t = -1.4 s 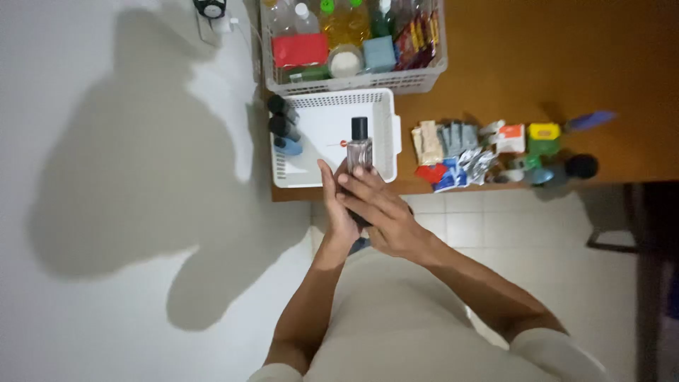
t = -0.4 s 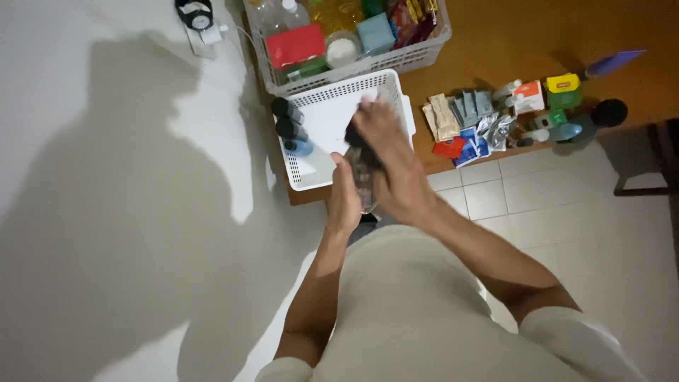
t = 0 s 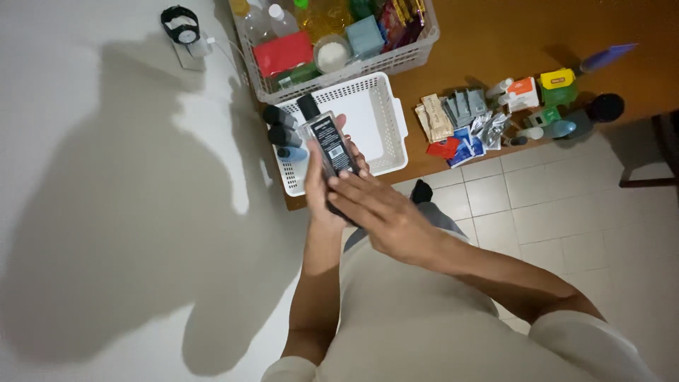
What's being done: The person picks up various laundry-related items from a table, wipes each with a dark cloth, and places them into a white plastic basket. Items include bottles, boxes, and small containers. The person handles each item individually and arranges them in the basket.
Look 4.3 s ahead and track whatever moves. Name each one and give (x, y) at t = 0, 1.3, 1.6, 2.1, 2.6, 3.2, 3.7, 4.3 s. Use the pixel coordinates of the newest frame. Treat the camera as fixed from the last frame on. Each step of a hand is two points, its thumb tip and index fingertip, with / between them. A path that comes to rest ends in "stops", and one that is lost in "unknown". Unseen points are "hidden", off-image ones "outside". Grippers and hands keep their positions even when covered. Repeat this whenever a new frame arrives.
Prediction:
clear perfume bottle with black cap: (331, 146) (321, 132) (322, 137) (388, 177) (370, 121) (388, 127) (328, 147) (284, 171)
dark cloth: (342, 210) (354, 202) (414, 151) (404, 126) (383, 173) (425, 109) (420, 88) (420, 88)
left hand: (303, 143)/(341, 119) (297, 135)/(336, 124) (292, 129)/(331, 110) (377, 151)/(400, 151) (355, 125)/(379, 113) (359, 120)/(395, 114) (335, 152)/(325, 139) (279, 181)/(266, 163)
right hand: (366, 214)/(335, 194) (373, 185)/(349, 166) (416, 164)/(397, 141) (404, 114)/(388, 100) (409, 166)/(400, 122) (439, 104)/(432, 81) (367, 109)/(359, 90) (293, 178)/(291, 164)

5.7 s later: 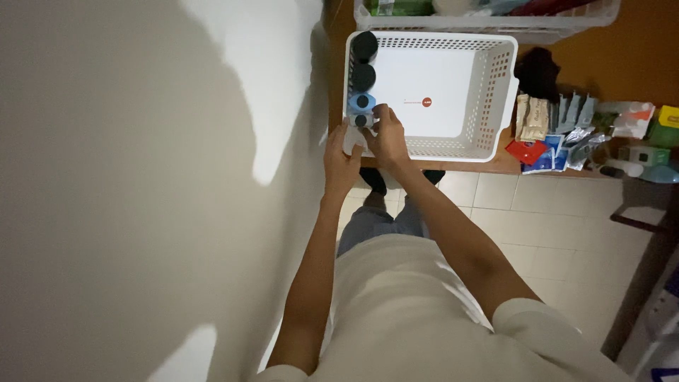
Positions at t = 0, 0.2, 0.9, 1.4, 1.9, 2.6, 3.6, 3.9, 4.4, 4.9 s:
clear perfume bottle with black cap: (361, 123) (363, 124) (391, 133) stops
dark cloth: (537, 72) (537, 72) (537, 72) (537, 72) (537, 72) (537, 83) (666, 131) (568, 196) (581, 169) (521, 192)
blue tube with teal cap: outside outside outside outside outside (515, 113) (560, 170) (564, 230) (542, 220) (526, 142)
left hand: (359, 144)/(346, 119) (356, 148)/(339, 121) (668, 171)/(678, 164) outside outside (548, 117)/(535, 109) (579, 150)/(587, 171) (606, 188)/(622, 188) (597, 195)/(590, 205) (512, 155)/(551, 144)
right hand: (362, 128)/(375, 111) (368, 133)/(382, 114) outside outside outside (552, 91)/(552, 77) outside (624, 199)/(626, 174) (637, 172)/(619, 161) (585, 212)/(595, 175)

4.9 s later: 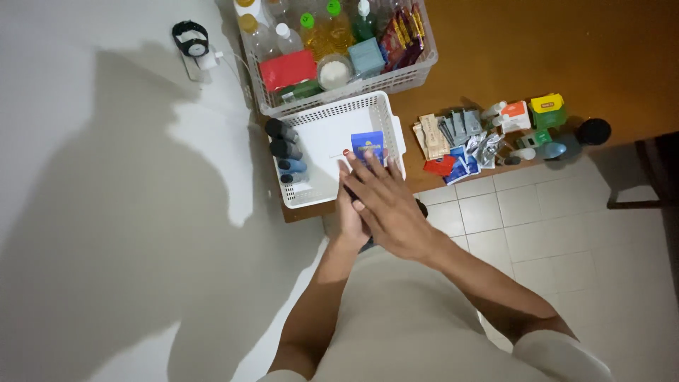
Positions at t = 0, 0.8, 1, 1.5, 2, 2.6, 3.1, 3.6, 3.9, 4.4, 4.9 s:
dark cloth: (351, 191) (439, 128) (402, 170) (415, 151) (387, 215) (401, 144) (434, 150) (437, 161) (439, 109) (427, 94) (431, 111)
blue tube with teal cap: (368, 154) (406, 193) (385, 173) (360, 167) (365, 187) (389, 175) (410, 181) (420, 181) (397, 166) (370, 160) (319, 188)
left hand: (336, 166)/(369, 150) (420, 185)/(416, 179) (371, 153)/(394, 164) (376, 154)/(373, 159) (396, 170)/(369, 174) (372, 156)/(389, 154) (416, 170)/(423, 180) (430, 164)/(433, 178) (406, 157)/(403, 160) (370, 163)/(361, 155) (306, 197)/(300, 183)
right hand: (363, 190)/(355, 162) (457, 100)/(441, 110) (423, 152)/(422, 125) (449, 118)/(437, 108) (389, 173)/(373, 181) (417, 141)/(412, 123) (448, 117)/(442, 128) (434, 127)/(435, 148) (440, 102)/(446, 100) (421, 104)/(423, 88) (308, 198)/(304, 184)

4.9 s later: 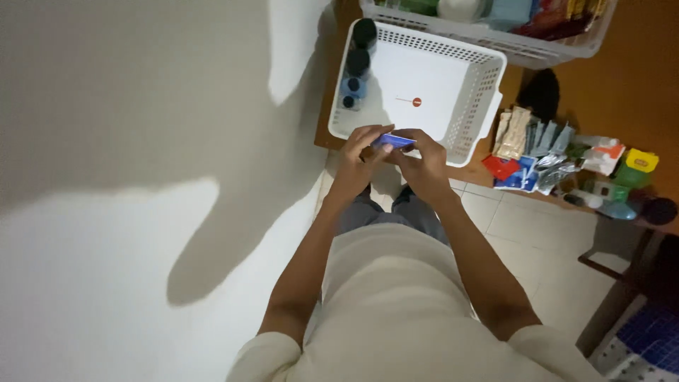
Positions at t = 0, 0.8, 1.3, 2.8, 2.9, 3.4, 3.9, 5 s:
dark cloth: (540, 93) (540, 93) (540, 93) (540, 93) (540, 93) (540, 93) (540, 93) (520, 157)
blue tube with teal cap: (394, 141) (349, 123) (346, 124) (322, 141) stops
pink jar with black lid: (659, 211) hidden hidden (667, 251) (661, 250) outside (490, 171) (480, 157)
left hand: (391, 148)/(390, 129) (328, 121)/(328, 112) (332, 121)/(326, 107) (673, 269)/outside outside (673, 237)/(671, 219) (506, 151)/(509, 151) (504, 130)/(517, 130)
right hand: (390, 150)/(396, 133) (343, 125)/(348, 114) (341, 128)/(355, 118) (657, 272)/outside (647, 262)/outside outside (558, 173)/(579, 149) (542, 170)/(565, 147)

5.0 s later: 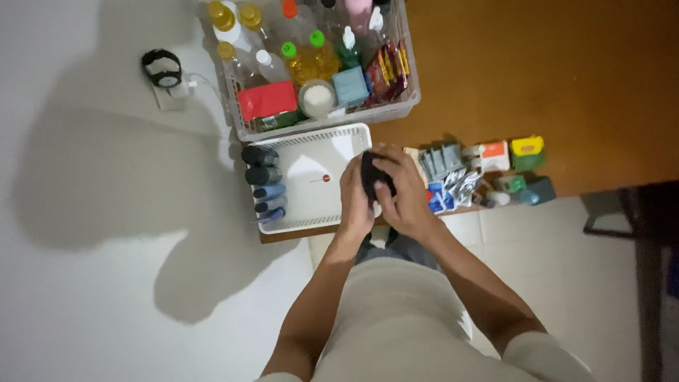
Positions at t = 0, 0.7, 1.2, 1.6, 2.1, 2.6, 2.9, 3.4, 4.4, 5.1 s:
dark cloth: (377, 175) (373, 198) (318, 213) (333, 210) (359, 196) (346, 197) (336, 217) (354, 177) (354, 201) (375, 171)
pink jar with black lid: (368, 183) (362, 241) (307, 224) (327, 218) (340, 217) (333, 220) (316, 204) (330, 226) (339, 221) (362, 214)
left hand: (359, 160)/(373, 153) (346, 207)/(365, 206) (281, 210)/(316, 195) (303, 204)/(328, 191) (334, 209)/(337, 202) (343, 224)/(329, 187) (294, 193)/(328, 181) (363, 227)/(314, 195) (321, 211)/(334, 193) (368, 218)/(336, 194)
right hand: (381, 182)/(378, 161) (375, 192)/(360, 184) (324, 238)/(321, 206) (325, 236)/(329, 209) (360, 201)/(355, 183) (351, 208)/(339, 185) (345, 232)/(326, 206) (360, 190)/(345, 181) (345, 209)/(340, 191) (384, 177)/(360, 180)

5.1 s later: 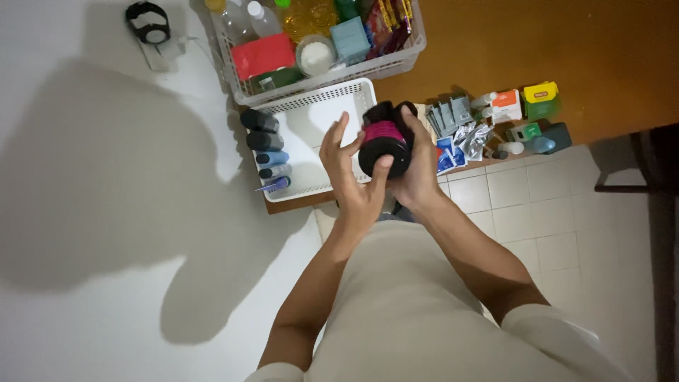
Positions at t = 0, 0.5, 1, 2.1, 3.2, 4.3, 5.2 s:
dark cloth: (393, 115) (380, 147) (439, 94) (427, 87) stops
pink jar with black lid: (385, 147) (376, 144) (388, 132) (294, 126) (288, 124) stops
dark green square container: (556, 137) (556, 137) (556, 137) (556, 137) (556, 137) (548, 150) (406, 153)
left hand: (391, 152)/(355, 128) (364, 128)/(387, 124) (380, 115)/(381, 112) (286, 136)/(288, 139) (317, 134)/(320, 126) (543, 152)/(542, 145) (401, 126)/(411, 124)
right hand: (407, 111)/(379, 116) (392, 154)/(380, 134) (444, 96)/(447, 75) (290, 126)/(302, 111) (334, 135)/(335, 120) (555, 158)/(590, 134) (437, 146)/(447, 114)

